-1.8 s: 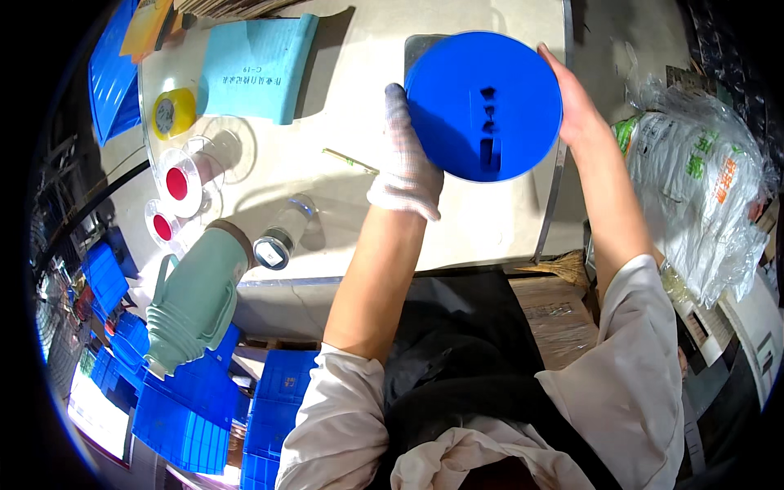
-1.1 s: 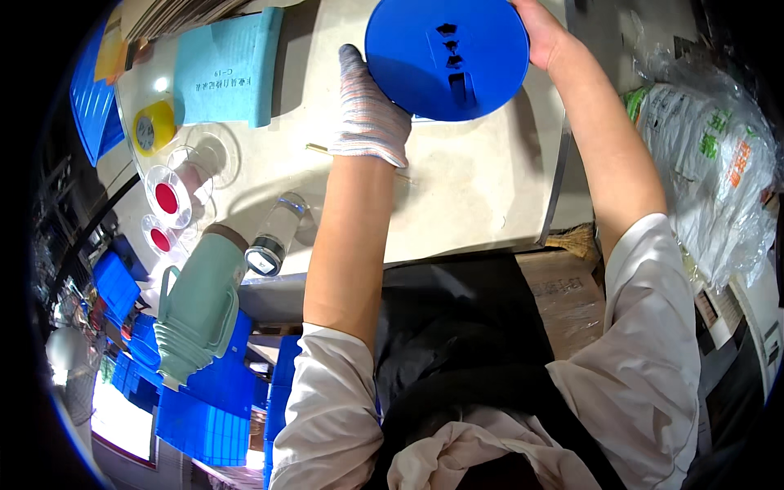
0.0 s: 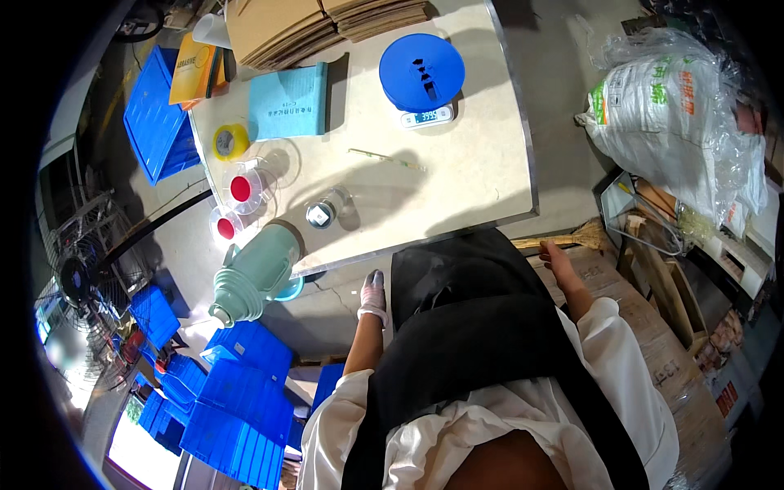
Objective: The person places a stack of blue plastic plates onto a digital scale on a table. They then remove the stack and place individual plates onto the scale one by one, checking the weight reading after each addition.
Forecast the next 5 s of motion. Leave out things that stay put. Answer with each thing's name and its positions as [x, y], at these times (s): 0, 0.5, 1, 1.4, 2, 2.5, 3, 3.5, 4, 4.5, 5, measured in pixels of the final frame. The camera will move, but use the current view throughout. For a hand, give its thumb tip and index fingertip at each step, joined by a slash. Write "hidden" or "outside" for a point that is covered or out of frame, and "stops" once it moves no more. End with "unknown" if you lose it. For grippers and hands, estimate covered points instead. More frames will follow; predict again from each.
stack of blue plastic plates: [421, 73] [421, 73] [421, 73] [421, 73] [421, 73] [421, 73] [424, 73] [440, 95] [474, 193] stops
blue plastic plate: hidden hidden hidden hidden hidden hidden hidden hidden hidden [478, 205] [443, 99]
left hand: [377, 274]/[377, 271] [364, 253]/[366, 249] [365, 251]/[365, 246] [364, 250]/[364, 246] [365, 248]/[365, 243] [364, 201]/[375, 200] [366, 63]/[391, 66] [383, 84]/[404, 86] [432, 177]/[441, 178] [443, 205]/[432, 195] [410, 124]/[402, 115]
right hand: [549, 241]/[540, 243] [549, 236]/[539, 236] [550, 228]/[542, 226] [548, 226]/[539, 225] [542, 219]/[533, 218] [510, 176]/[499, 180] [476, 53]/[454, 61] [496, 84]/[469, 85] [518, 185]/[494, 185] [516, 204]/[516, 193] [478, 96]/[478, 85]

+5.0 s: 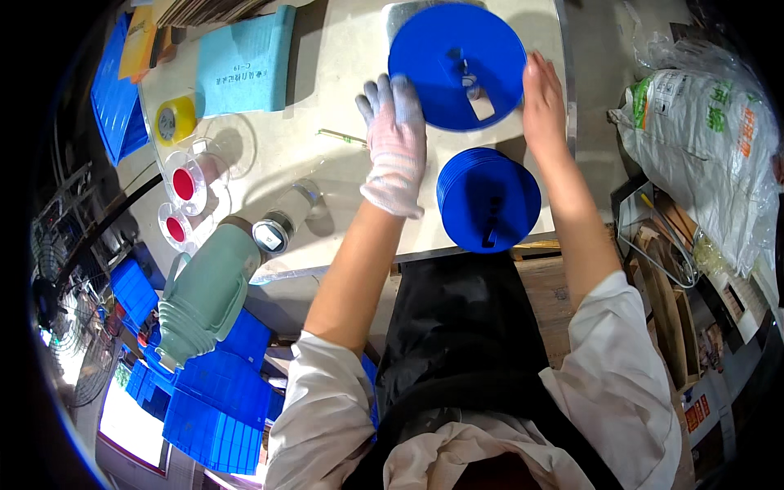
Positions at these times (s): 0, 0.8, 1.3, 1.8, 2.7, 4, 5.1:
blue plastic plate: [458, 66] [431, 36] [431, 36] [431, 36] [428, 32] [506, 5] [506, 5]
blue plastic plate: [491, 207] [491, 207] [491, 207] [491, 207] [491, 207] [491, 211] [437, 38]
left hand: [408, 104]/[396, 88] [374, 112]/[371, 102] [412, 305]/[402, 310] [417, 314]/[409, 317] [423, 314]/[414, 319] stops
right hand: [525, 74]/[522, 56] [539, 89]/[548, 73] [546, 250]/[553, 244] [533, 263]/[541, 254] [478, 41]/[484, 48] [533, 222]/[541, 220] [486, 49]/[490, 52]

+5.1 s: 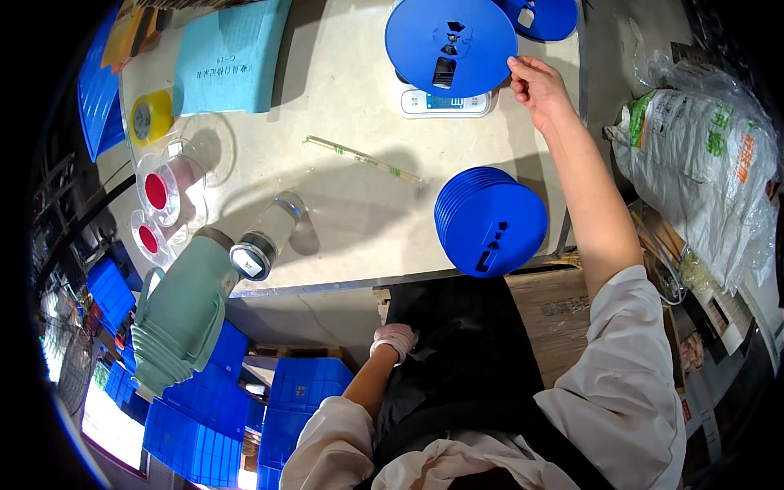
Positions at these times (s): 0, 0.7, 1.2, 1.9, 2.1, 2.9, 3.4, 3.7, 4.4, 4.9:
blue plastic plate: [451, 40] [450, 42] [450, 42] [450, 42] [450, 42] [541, 3] [547, 13] stops
blue plastic plate: [495, 230] [495, 230] [495, 230] [495, 230] [495, 230] [495, 230] [495, 230] [495, 230] [462, 68] [444, 39]
left hand: [412, 336]/[405, 338] [410, 335]/[403, 338] [408, 336]/[400, 338] [409, 334]/[400, 338] [410, 334]/[402, 339] [412, 332]/[404, 336] [413, 329]/[406, 329] [450, 287]/[428, 252] [432, 122]/[394, 93] [422, 76]/[380, 67]
right hand: [506, 58]/[509, 62] [556, 171]/[570, 157] [524, 291]/[546, 282] [570, 128]/[571, 118] [521, 68]/[527, 69] [571, 29]/[573, 37] [559, 193]/[556, 191] [534, 262]/[544, 235] [523, 109]/[541, 84] [505, 57]/[514, 37]

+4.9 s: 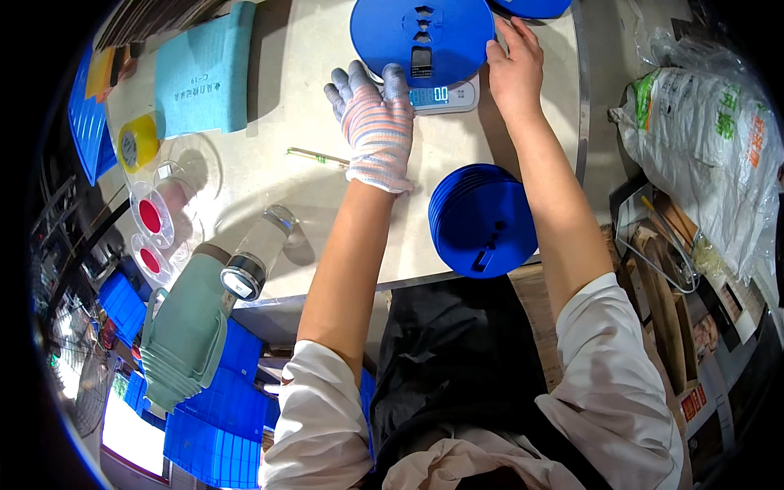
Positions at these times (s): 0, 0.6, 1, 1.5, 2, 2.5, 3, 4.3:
blue plastic plate: [423, 29] [422, 32] [422, 32] [422, 32] [424, 31] outside outside outside
blue plastic plate: [486, 229] [486, 229] [486, 229] [486, 229] [486, 229] [486, 229] [486, 229] [430, 34]
left hand: [397, 74]/[353, 68] [405, 261]/[360, 232] [411, 251]/[353, 213] stops
right hand: [490, 42]/[498, 19] [568, 183]/[581, 163] [571, 185]/[582, 166] [540, 108]/[549, 95] [483, 43]/[487, 49] outside/[564, 4] [545, 187]/[549, 185] [495, 41]/[495, 46]

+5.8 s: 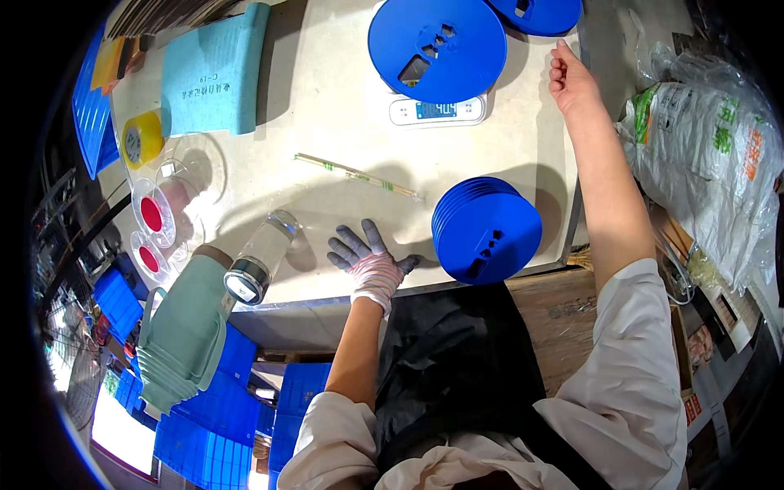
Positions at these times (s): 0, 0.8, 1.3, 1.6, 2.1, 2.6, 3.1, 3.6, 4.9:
blue plastic plate: [539, 9] outside [566, 9] [603, 112] [489, 264] [493, 267] [491, 258] [487, 255] hidden
blue plastic plate: [437, 45] [437, 45] [437, 45] [437, 45] [437, 45] [437, 45] [437, 45] [437, 45] [491, 272]
right hand: [554, 42]/[553, 54] [560, 22]/[567, 34] [586, 46]/[588, 56] [616, 165]/[616, 174] [530, 266]/[533, 266] [562, 234]/[541, 203] [557, 228]/[520, 203] [575, 89]/[563, 74] [563, 285]/[555, 249]

